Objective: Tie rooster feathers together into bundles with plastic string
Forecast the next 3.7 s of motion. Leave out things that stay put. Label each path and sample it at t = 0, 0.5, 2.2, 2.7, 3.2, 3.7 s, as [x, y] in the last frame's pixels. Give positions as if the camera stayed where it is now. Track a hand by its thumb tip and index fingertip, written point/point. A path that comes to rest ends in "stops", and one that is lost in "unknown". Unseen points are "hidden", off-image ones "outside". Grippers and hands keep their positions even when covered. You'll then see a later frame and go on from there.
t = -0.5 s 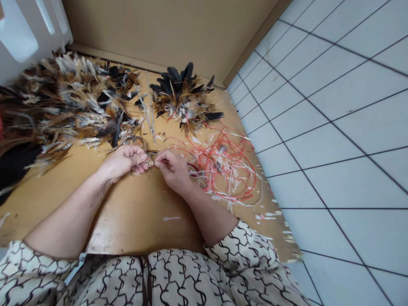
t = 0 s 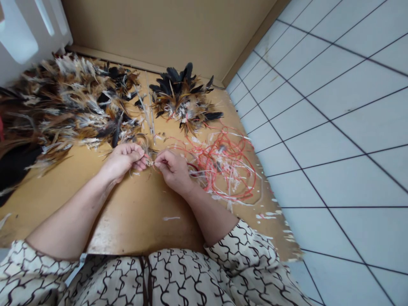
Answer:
small tied bundle of brown feathers: [147, 156] [152, 149] [190, 102] hidden hidden hidden
bunch of dark and tan feathers: hidden hidden [125, 126] [122, 124] [127, 126] [142, 127]
left hand: [152, 152]/[143, 155] [155, 154]/[144, 155] [136, 141]/[131, 143] [136, 141]/[131, 143] [140, 143]/[134, 144] [138, 141]/[130, 141]
right hand: [156, 161]/[157, 166] [148, 159]/[153, 165] [182, 101]/[185, 92] [127, 120]/[119, 114] [129, 126]/[130, 132] [128, 133]/[141, 142]

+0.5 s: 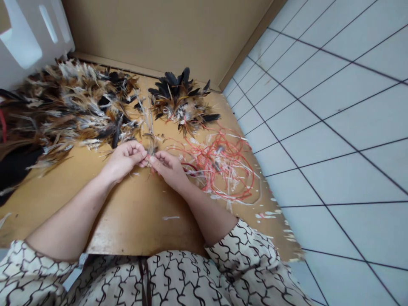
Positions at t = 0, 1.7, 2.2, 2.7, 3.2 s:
small tied bundle of brown feathers: [152, 149] [187, 104] hidden hidden hidden
bunch of dark and tan feathers: hidden [125, 126] [122, 124] [127, 126] [141, 126]
left hand: [154, 153]/[144, 155] [136, 140]/[131, 143] [136, 140]/[131, 142] [140, 142]/[133, 144] [138, 140]/[130, 141]
right hand: [148, 158]/[153, 164] [180, 104]/[183, 95] [127, 121]/[119, 116] [129, 128]/[130, 133] [128, 133]/[141, 142]

